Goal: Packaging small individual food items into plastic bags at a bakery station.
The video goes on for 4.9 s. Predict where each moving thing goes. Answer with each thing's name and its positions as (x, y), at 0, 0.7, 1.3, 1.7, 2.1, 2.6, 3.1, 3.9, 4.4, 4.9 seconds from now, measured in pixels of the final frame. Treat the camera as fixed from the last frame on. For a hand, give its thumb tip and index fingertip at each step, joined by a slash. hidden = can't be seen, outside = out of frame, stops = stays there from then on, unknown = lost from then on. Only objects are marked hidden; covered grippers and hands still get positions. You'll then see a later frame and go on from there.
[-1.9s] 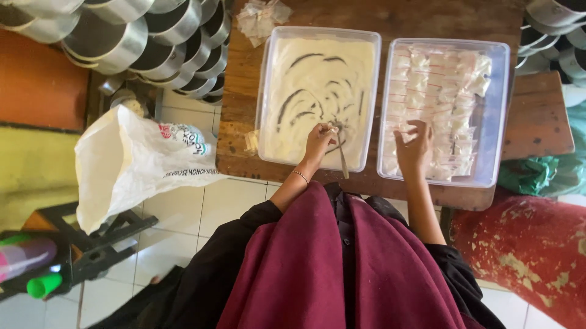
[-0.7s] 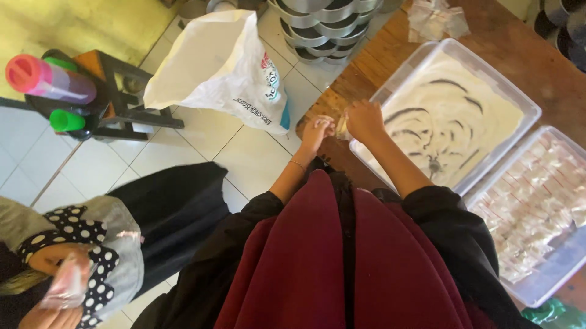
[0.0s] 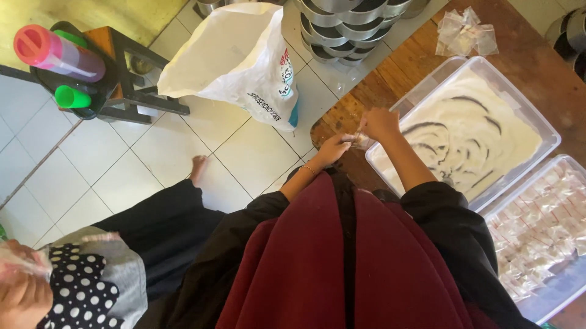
metal spoon: (446, 180) (446, 180) (446, 180) (446, 180) (446, 180) (446, 180) (446, 180) (446, 180) (446, 193) (458, 188)
small clear zip bag: (359, 140) (377, 131) (438, 156) (453, 174) (448, 185) (446, 184) (436, 180) (442, 182) (420, 160) (414, 139)
left hand: (349, 143)/(353, 137) (370, 127)/(372, 122) (434, 159)/(432, 153) (450, 178)/(456, 168) (449, 184)/(447, 179) (450, 184)/(447, 179) (436, 181)/(431, 180) (441, 182)/(446, 179) (424, 159)/(423, 160) (416, 136)/(413, 131)
right hand: (364, 128)/(364, 127) (385, 121)/(386, 119) (445, 157)/(445, 154) (457, 175)/(457, 177) (451, 186)/(454, 187) (442, 182)/(445, 182) (439, 185)/(442, 182) (438, 184)/(441, 184) (446, 217)/(457, 203) (467, 201)/(467, 191)

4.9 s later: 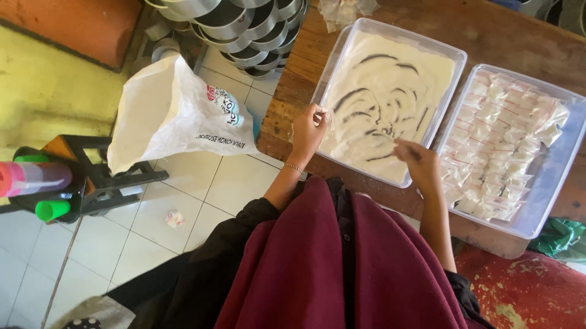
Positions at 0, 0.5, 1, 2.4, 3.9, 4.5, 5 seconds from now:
metal spoon: (396, 142) (355, 138) (386, 141) (381, 117) (371, 143) (381, 138) (390, 126)
small clear zip bag: (327, 119) (326, 119) (341, 119) (360, 124) (341, 116) (339, 121) (346, 129)
left hand: (327, 115)/(322, 112) (328, 116)/(322, 116) (344, 117)/(340, 119) (354, 119)/(353, 119) (336, 112)/(334, 109) (338, 119)/(335, 118) (343, 120)/(340, 121)
right hand: (398, 150)/(395, 141) (366, 136)/(356, 140) (417, 137)/(403, 138) (400, 108)/(392, 112) (382, 140)/(370, 143) (415, 133)/(401, 135) (428, 120)/(412, 123)

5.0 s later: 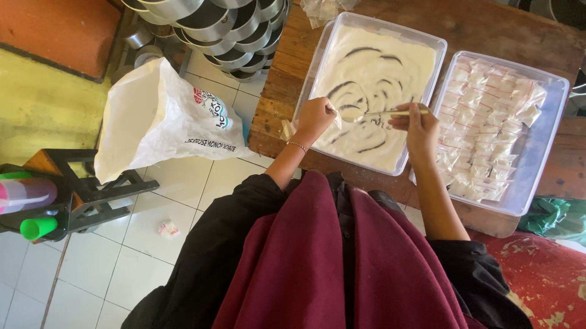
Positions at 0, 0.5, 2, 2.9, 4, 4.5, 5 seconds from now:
metal spoon: (380, 113) (365, 108) (363, 140) stops
small clear zip bag: (337, 119) (344, 123) (345, 113) (351, 120) (387, 136) (442, 161) (441, 179)
left hand: (333, 111)/(330, 111) (342, 115)/(338, 115) (351, 110)/(348, 109) (351, 114)/(354, 111) (389, 132)/(385, 123) (425, 163)/(427, 154) (432, 178)/(440, 170)
right hand: (416, 104)/(401, 109) (381, 97)/(375, 99) (355, 122)/(356, 120) (363, 116)/(364, 117) (391, 133)/(389, 134) (456, 157)/(452, 157) (442, 175)/(445, 173)

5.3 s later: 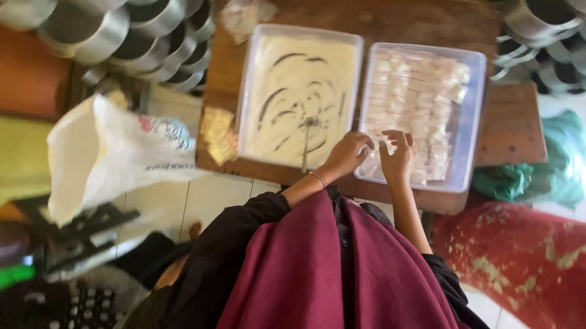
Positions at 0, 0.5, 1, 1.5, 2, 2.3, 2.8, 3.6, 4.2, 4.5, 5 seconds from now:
small clear zip bag: hidden hidden hidden hidden hidden (220, 124) (220, 122) (217, 129) (209, 137) (218, 138) (244, 135)
left hand: (367, 152)/(370, 148) (242, 146)/(243, 141) (204, 162)/(202, 157) (218, 148)/(212, 136) (220, 152)/(217, 141) (217, 152)/(218, 144) (219, 154)/(219, 144) (214, 142)/(213, 137) (218, 135)/(218, 130) (228, 134)/(228, 132) (248, 134)/(240, 128)
right hand: (381, 145)/(385, 134) (257, 137)/(251, 134) (222, 146)/(217, 145) (214, 128)/(212, 109) (228, 126)/(217, 108) (226, 121)/(224, 117) (225, 113)/(227, 113) (218, 124)/(219, 119) (209, 146)/(197, 134) (214, 143)/(212, 135) (246, 134)/(246, 133)

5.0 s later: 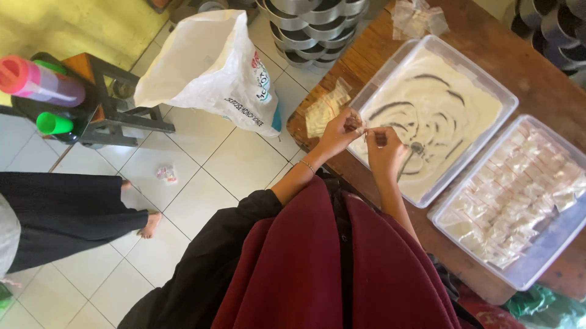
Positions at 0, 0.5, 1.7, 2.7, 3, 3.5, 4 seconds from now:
metal spoon: (407, 161) (407, 161) (456, 117) (416, 149) (431, 151) (434, 131) (425, 130)
small clear zip bag: (363, 130) (383, 142) (367, 119) (377, 111) (384, 113) (385, 122) (384, 123)
left hand: (363, 130)/(359, 121) (380, 144)/(383, 137) (372, 120)/(370, 117) (375, 110)/(378, 105) (386, 112)/(383, 110) (386, 119)/(381, 118) (383, 122)/(380, 121)
right hand: (370, 132)/(370, 130) (389, 144)/(390, 144) (477, 122)/(471, 117) (434, 149)/(426, 147) (455, 154)/(446, 151) (467, 134)/(458, 132) (451, 128)/(442, 128)

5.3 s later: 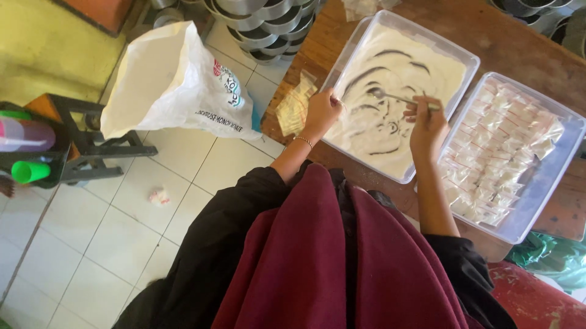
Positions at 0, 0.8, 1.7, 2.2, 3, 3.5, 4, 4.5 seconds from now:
metal spoon: (401, 100) (381, 132) (384, 107) (385, 100) (379, 104) (387, 138) (382, 145) (382, 145)
small clear zip bag: (341, 108) (335, 103) (342, 115) (348, 115) (359, 116) (355, 112) (367, 118) (388, 136)
left hand: (339, 103)/(336, 103) (337, 100)/(332, 99) (345, 104)/(341, 104) (350, 106)/(346, 106) (357, 109)/(351, 109) (352, 105)/(349, 103) (363, 111)/(361, 113) (383, 130)/(385, 119)
right hand: (422, 102)/(415, 99) (407, 130)/(397, 130) (416, 96)/(406, 98) (411, 89)/(401, 92) (380, 99)/(381, 98) (383, 154)/(377, 148) (371, 133)/(384, 120) (400, 135)/(403, 136)

